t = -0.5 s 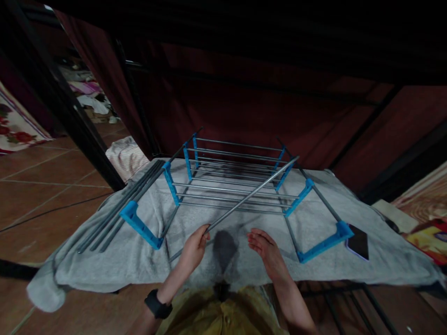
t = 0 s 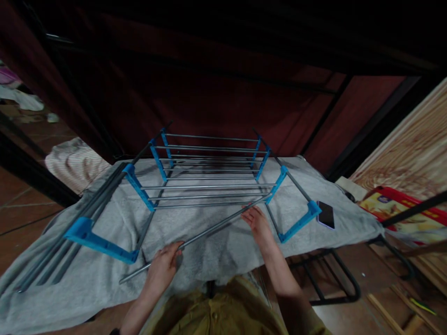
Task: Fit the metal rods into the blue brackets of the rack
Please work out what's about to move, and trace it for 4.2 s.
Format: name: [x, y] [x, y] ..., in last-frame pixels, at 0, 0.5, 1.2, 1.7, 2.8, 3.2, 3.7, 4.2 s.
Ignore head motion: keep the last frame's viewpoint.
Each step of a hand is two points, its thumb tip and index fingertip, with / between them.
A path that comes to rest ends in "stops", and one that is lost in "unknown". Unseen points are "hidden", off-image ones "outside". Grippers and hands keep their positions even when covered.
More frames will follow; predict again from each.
long silver metal rod: [204, 234] [203, 239] [204, 238] [204, 237] [214, 234] [212, 235] stops
left hand: [179, 251]/[185, 244] [180, 254]/[177, 253] [181, 254]/[180, 251] [184, 253]/[185, 248] [188, 243]/[191, 241] [186, 242]/[189, 241] [184, 241]/[186, 242] [169, 242]/[172, 239]
right hand: [249, 208]/[250, 206] [260, 207]/[262, 207] [266, 205]/[268, 206] [267, 209]/[270, 212] [266, 226]/[267, 224] [264, 228]/[266, 227] [262, 232]/[264, 231] [265, 231]/[266, 233]

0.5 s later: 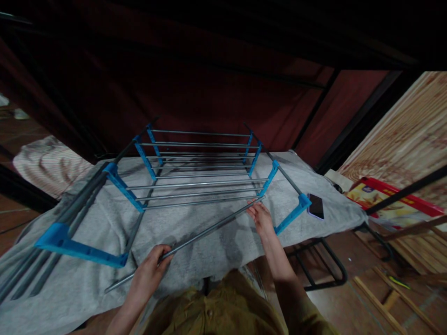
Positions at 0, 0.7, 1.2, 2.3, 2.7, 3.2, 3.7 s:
long silver metal rod: [196, 238] [197, 237] [196, 236] [207, 232] [205, 233] stops
left hand: [171, 255]/[169, 254] [173, 255]/[172, 252] [176, 253]/[177, 248] [180, 243]/[183, 241] [178, 242]/[181, 241] [176, 241]/[178, 242] [160, 244]/[163, 240]
right hand: [253, 203]/[255, 203] [259, 200]/[260, 202] [259, 204]/[262, 207] [259, 220]/[260, 218] [257, 223]/[259, 221] [256, 227]/[258, 225] [258, 226]/[259, 227]

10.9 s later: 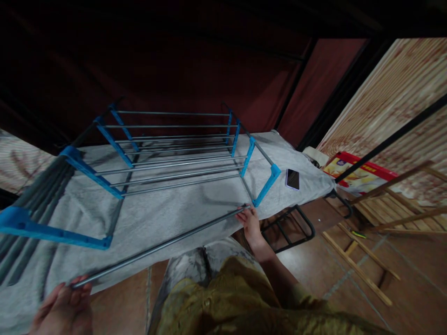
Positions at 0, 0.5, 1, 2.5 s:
long silver metal rod: [178, 239] [186, 236] [191, 236] [194, 234]
right hand: [245, 208]/[248, 207] [249, 210]/[254, 212] [259, 218]/[263, 215] [257, 218]/[261, 213]

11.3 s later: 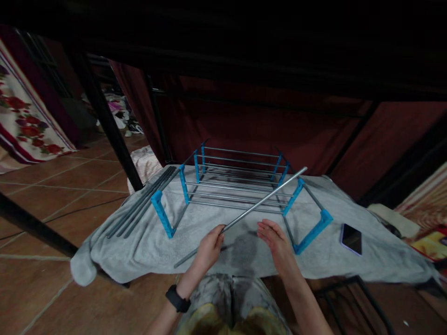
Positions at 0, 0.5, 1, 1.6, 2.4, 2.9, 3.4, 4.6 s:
long silver metal rod: [237, 220] [234, 232] [233, 244] [239, 249] [224, 243] [225, 239] [223, 241] [229, 244]
left hand: [222, 235]/[227, 230] [217, 240]/[222, 236] [200, 243]/[204, 243] [185, 245]/[189, 240] [166, 244]/[162, 241] [163, 243]/[161, 241] unknown
right hand: [267, 226]/[265, 223] [277, 223]/[276, 221] [281, 246]/[281, 248] [287, 255]/[286, 256] [274, 243]/[275, 242] [279, 233]/[282, 235] [284, 233]/[286, 240] [289, 245]/[292, 250]

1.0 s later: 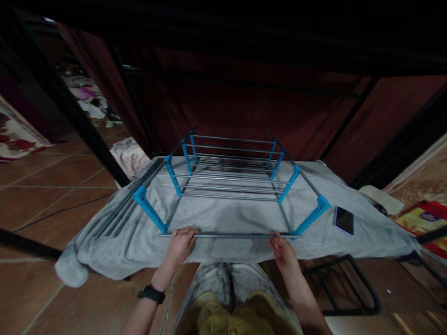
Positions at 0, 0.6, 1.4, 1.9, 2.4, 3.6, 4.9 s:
long silver metal rod: [229, 235] [236, 239] [220, 235] [220, 230] [220, 232] [225, 236] [233, 237]
left hand: [195, 237]/[199, 236] [179, 240]/[183, 234] [159, 241]/[154, 238] [157, 240]/[154, 237] unknown
right hand: [277, 235]/[278, 236] [283, 241]/[282, 242] [271, 231]/[272, 230] [276, 221]/[278, 223] [280, 221]/[283, 228] [285, 232]/[288, 237] [295, 246]/[294, 246]

